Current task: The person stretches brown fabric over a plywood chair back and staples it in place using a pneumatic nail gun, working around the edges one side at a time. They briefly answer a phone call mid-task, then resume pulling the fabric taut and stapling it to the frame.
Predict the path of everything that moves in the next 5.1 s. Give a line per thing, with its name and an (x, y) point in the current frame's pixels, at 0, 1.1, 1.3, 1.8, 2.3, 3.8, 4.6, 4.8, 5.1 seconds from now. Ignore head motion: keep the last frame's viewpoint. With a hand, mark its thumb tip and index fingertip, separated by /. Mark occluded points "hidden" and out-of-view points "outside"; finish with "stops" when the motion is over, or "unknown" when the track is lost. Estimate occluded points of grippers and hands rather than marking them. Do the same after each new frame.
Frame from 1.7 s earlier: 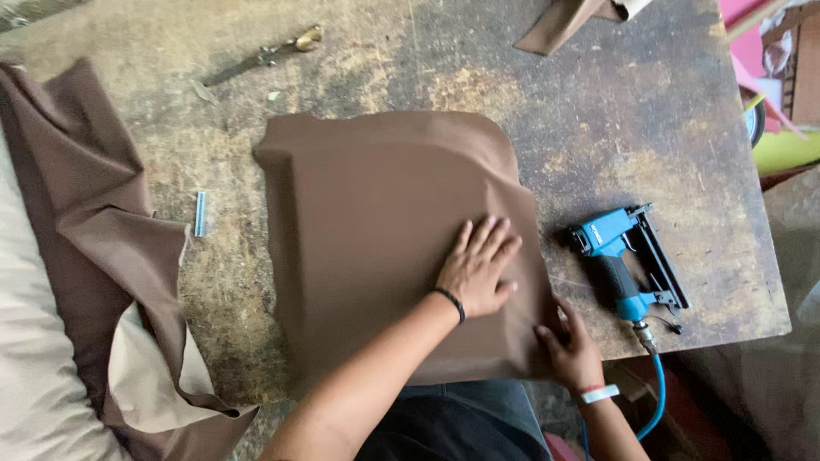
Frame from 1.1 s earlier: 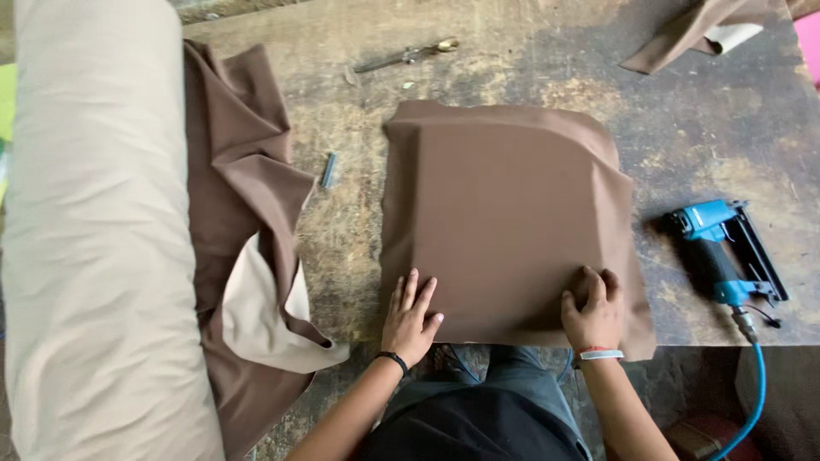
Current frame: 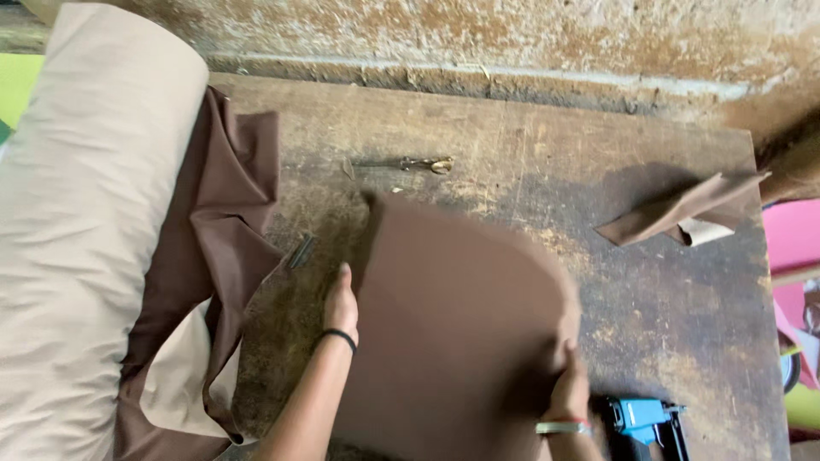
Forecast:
plywood chair back panel: (455, 327) (413, 331) (391, 317) (391, 322) (389, 322) (396, 320) (406, 320) (405, 315) (400, 317)
brown fabric cover piece: (455, 327) (482, 454) outside (507, 365) (509, 374) (507, 357) (507, 357) (507, 361) (511, 364)
left hand: (343, 264)/(345, 277) (381, 261)/(386, 243) (436, 346)/(446, 335) (487, 449)/(498, 444) (473, 443)/(490, 445) (306, 363)/(295, 354) (317, 357)/(314, 356) (310, 354)/(294, 323) (436, 415)/(449, 391)
right hand: (573, 339)/(557, 339) outside outside (497, 452)/(510, 458) outside (488, 415)/(502, 407) (491, 408)/(504, 400) (514, 429)/(527, 430) (499, 460)/(513, 460)

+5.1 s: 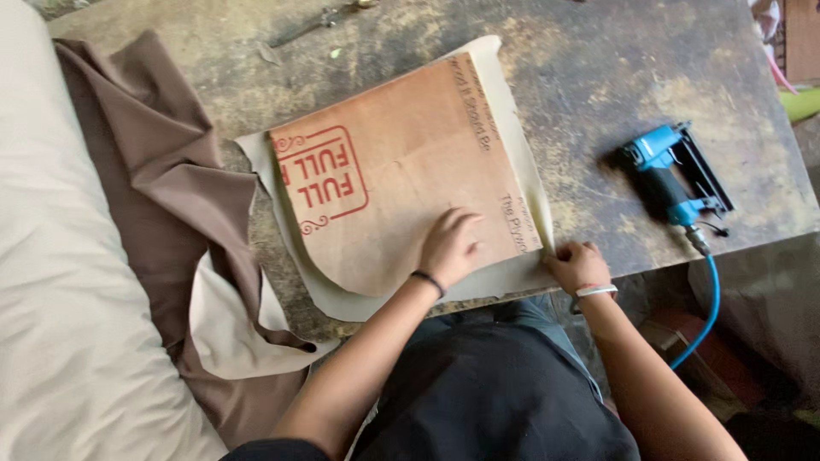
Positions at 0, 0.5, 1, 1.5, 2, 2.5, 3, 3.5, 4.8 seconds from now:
plywood chair back panel: (404, 175) (392, 179) (396, 183) (394, 182) (394, 183) (396, 183) (396, 181) (393, 188) (385, 189)
brown fabric cover piece: (525, 166) (522, 166) (530, 155) (516, 147) (526, 236) (523, 239) (522, 159) (518, 148) (521, 212)
blue pneumatic staple gun: (674, 175) (674, 175) (674, 175) (674, 175) (670, 172) (618, 225) (549, 237) (672, 166) (678, 178)
left hand: (478, 244)/(480, 217) (517, 249)/(494, 202) (523, 253)/(492, 201) (526, 253)/(498, 196) (509, 227)/(498, 202) (504, 220)/(502, 199) (505, 220)/(500, 199) (507, 176)/(477, 134) (496, 194)/(473, 163)
right hand: (544, 258)/(556, 254) (551, 258)/(554, 274) (542, 257)/(556, 269) (508, 243)/(508, 242) (630, 197)/(670, 158) (602, 244)/(609, 234) (555, 263)/(578, 254) (647, 196)/(666, 153) (543, 201)/(541, 211)

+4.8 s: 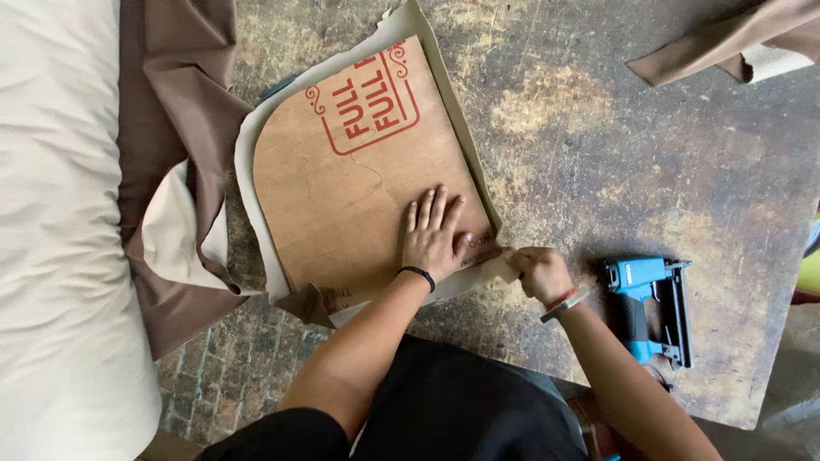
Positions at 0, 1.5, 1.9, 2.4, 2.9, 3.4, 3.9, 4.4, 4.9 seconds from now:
plywood chair back panel: (365, 179) (368, 176) (368, 176) (367, 178) (388, 217) (360, 214) (362, 218) (354, 218) (355, 218)
brown fabric cover piece: (480, 262) (481, 247) (468, 262) (482, 248) (513, 241) (498, 252) (503, 269) (478, 283) (485, 268)
blue pneumatic staple gun: (647, 307) (617, 276) (505, 265) (611, 276) (653, 305) stops
left hand: (466, 234)/(459, 195) (475, 229)/(464, 202) (474, 225)/(464, 203) (483, 208)/(461, 171) (467, 322)/(475, 262) (370, 319)/(383, 294) (486, 231)/(467, 191) (467, 228)/(465, 199) (481, 263)/(466, 207)
right hand: (515, 259)/(510, 267) (592, 285)/(649, 269) (499, 288)/(521, 291) (591, 295)/(629, 278) (544, 284)/(554, 272) (515, 257)/(518, 266) (519, 288)/(529, 304) (479, 268)/(484, 280) (496, 246)/(476, 250)

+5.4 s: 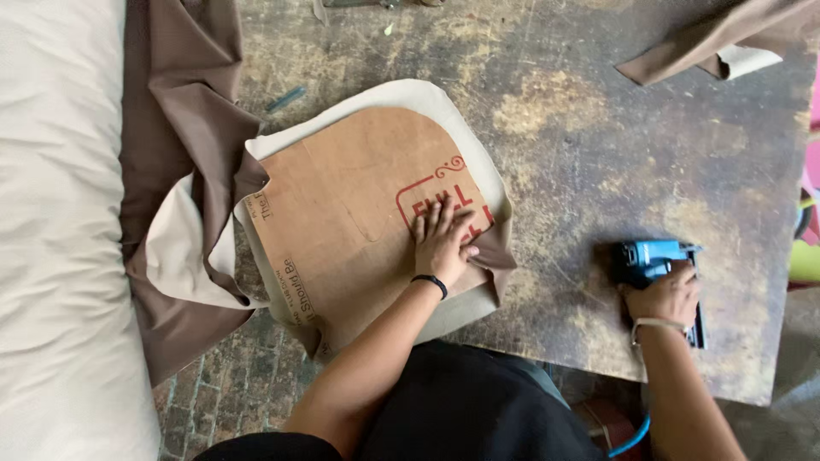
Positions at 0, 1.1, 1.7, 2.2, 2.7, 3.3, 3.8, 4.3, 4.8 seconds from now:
plywood chair back panel: (365, 224) (365, 220) (377, 239) (379, 236) (379, 236) (375, 235) (375, 228) (384, 227) (401, 178)
brown fabric cover piece: (493, 256) (486, 260) (452, 125) (454, 137) (413, 128) (407, 125) (418, 129) (423, 123) outside
blue pneumatic staple gun: (659, 271) (532, 260) (428, 179) (432, 188) (455, 143) (439, 138) (466, 205) (472, 220) (580, 249)
left hand: (472, 248)/(471, 210) (453, 248)/(451, 218) (431, 114)/(422, 113) (431, 135)/(434, 143) (422, 170)/(428, 153) (419, 162)/(425, 156) (289, 225)/(286, 203) (300, 237)/(290, 238) (330, 142)/(303, 81)
right hand: (620, 283)/(680, 269) (520, 277)/(540, 273) (424, 204)/(448, 210) (426, 214)/(453, 222) (451, 169)/(480, 174) (440, 160)/(469, 162) (460, 223)/(492, 215) (469, 236)/(487, 249) (561, 262)/(566, 249)

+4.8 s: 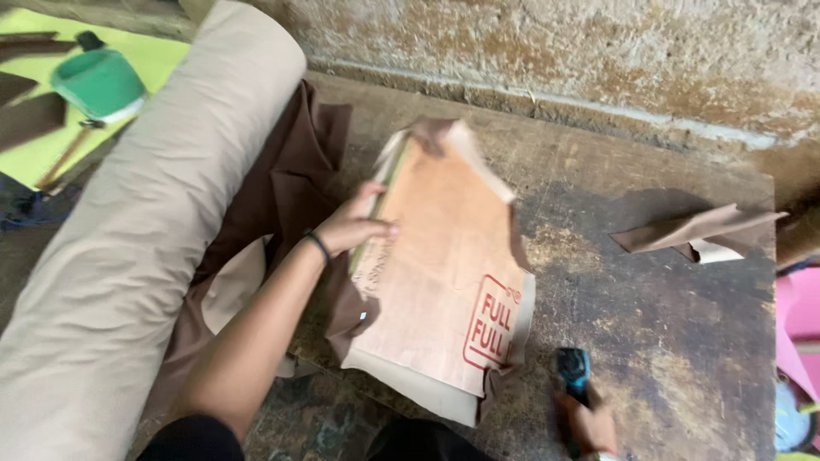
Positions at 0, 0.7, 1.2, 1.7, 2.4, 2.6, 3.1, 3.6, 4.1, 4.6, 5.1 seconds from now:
plywood chair back panel: (436, 269) (486, 292) (479, 286) (473, 288) (472, 304) (477, 304) (479, 309) (483, 315) (509, 310) (519, 297) (508, 309)
brown fabric cover piece: (436, 141) (448, 245) (490, 209) (479, 225) (489, 247) (487, 243) (453, 272) (458, 273) (502, 262) (518, 262) (504, 281)
blue pneumatic staple gun: (575, 378) (609, 399) (609, 399) (609, 399) (609, 399) (594, 403) (683, 267) (683, 260) (577, 362) (567, 393) (567, 393)
left hand: (395, 230)/(388, 190) (574, 141)/(562, 140) (617, 174)/(623, 185) (599, 192)/(612, 176) (585, 216)/(567, 199) (585, 210)/(565, 195) (587, 211)/(577, 180) (583, 225)/(578, 180) (401, 370)/(407, 296) (415, 365)/(411, 299) (408, 357)/(416, 289)
right hand: (558, 390)/(564, 380) (584, 298)/(601, 285) (587, 207)/(610, 199) (616, 214)/(599, 204) (564, 329)/(573, 334) (548, 413)/(585, 405) (628, 264)/(635, 263) (633, 262)/(638, 259) (562, 375)/(584, 356) (429, 334)/(428, 335) (444, 354)/(432, 347)

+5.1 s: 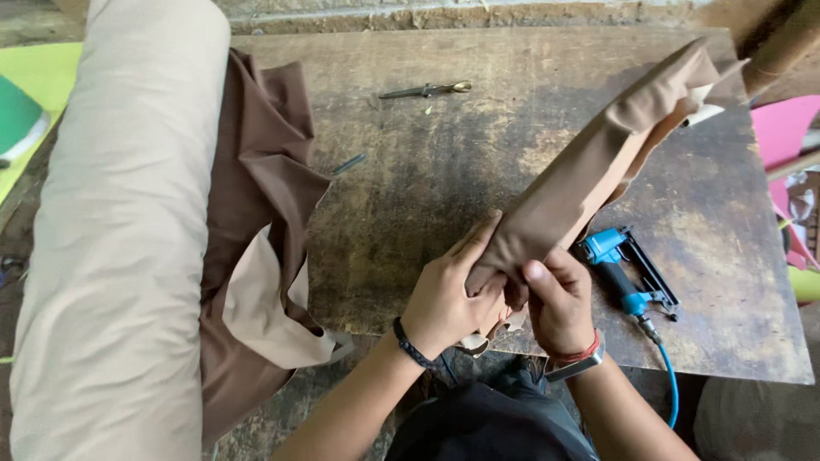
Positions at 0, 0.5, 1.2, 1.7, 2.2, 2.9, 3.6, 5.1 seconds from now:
plywood chair back panel: (596, 199) (582, 185) (598, 202) (590, 227) (605, 208) (567, 214) (528, 286) (529, 253)
brown fabric cover piece: (583, 173) (557, 159) (568, 161) (564, 181) (571, 170) (536, 170) (504, 260) (532, 193)
blue pneumatic staple gun: (627, 271) (627, 271) (617, 259) (602, 292) (578, 310) (636, 280) (700, 307) (700, 307)
left hand: (504, 281)/(495, 210) (499, 261)/(474, 202) (501, 267)/(486, 206) (506, 269)/(493, 206) (505, 268)/(496, 201) (500, 293)/(482, 269) (587, 241)/(568, 153) (635, 134)/(623, 134)
right hand: (534, 267)/(516, 266) (490, 253)/(484, 262) (606, 276)/(627, 248) (576, 312)/(609, 279) (558, 337)/(557, 308) (617, 299)/(640, 263) (633, 186)/(606, 180) (626, 149)/(613, 153)

